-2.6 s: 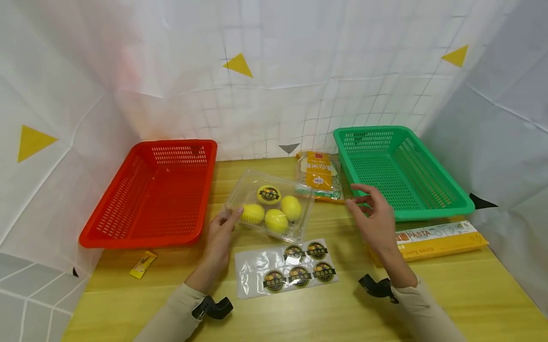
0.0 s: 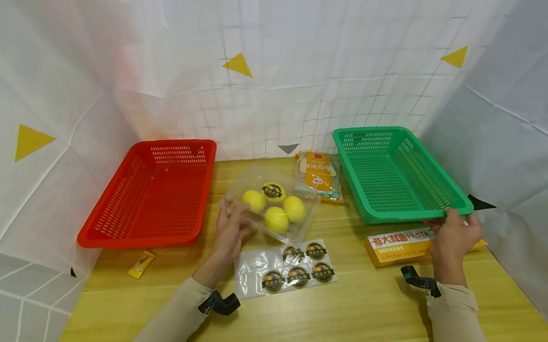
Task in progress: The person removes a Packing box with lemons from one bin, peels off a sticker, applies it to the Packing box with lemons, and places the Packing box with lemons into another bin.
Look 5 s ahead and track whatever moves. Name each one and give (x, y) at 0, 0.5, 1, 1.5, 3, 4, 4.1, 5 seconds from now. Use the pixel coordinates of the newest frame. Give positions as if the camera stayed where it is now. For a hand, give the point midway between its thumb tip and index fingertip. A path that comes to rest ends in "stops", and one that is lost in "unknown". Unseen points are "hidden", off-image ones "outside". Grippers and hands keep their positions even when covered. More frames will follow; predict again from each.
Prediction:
clear plastic box of lemons: (272, 204) (296, 188) (315, 175) (332, 174) (346, 166) (364, 161) (368, 160) (381, 154)
left hand: (246, 200) (266, 180) (284, 166) (301, 160) (315, 155) (329, 150) (329, 149) (350, 145)

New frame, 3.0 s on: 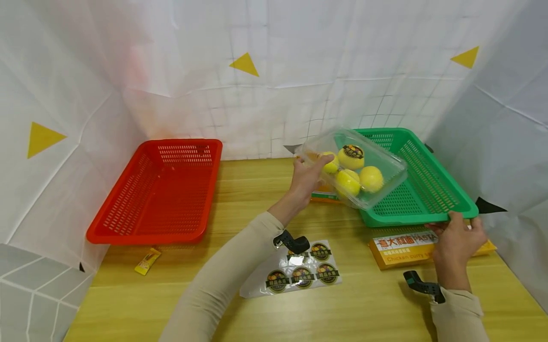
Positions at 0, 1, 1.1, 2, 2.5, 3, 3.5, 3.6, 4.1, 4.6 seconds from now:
clear plastic box of lemons: (352, 167) (371, 162) (374, 161) (388, 155) (396, 159) (402, 166) (402, 174) (403, 175) (401, 176) (397, 180)
left hand: (321, 155) (335, 150) (335, 149) (356, 146) (367, 148) (377, 151) (375, 157) (374, 157) (373, 158) (377, 161)

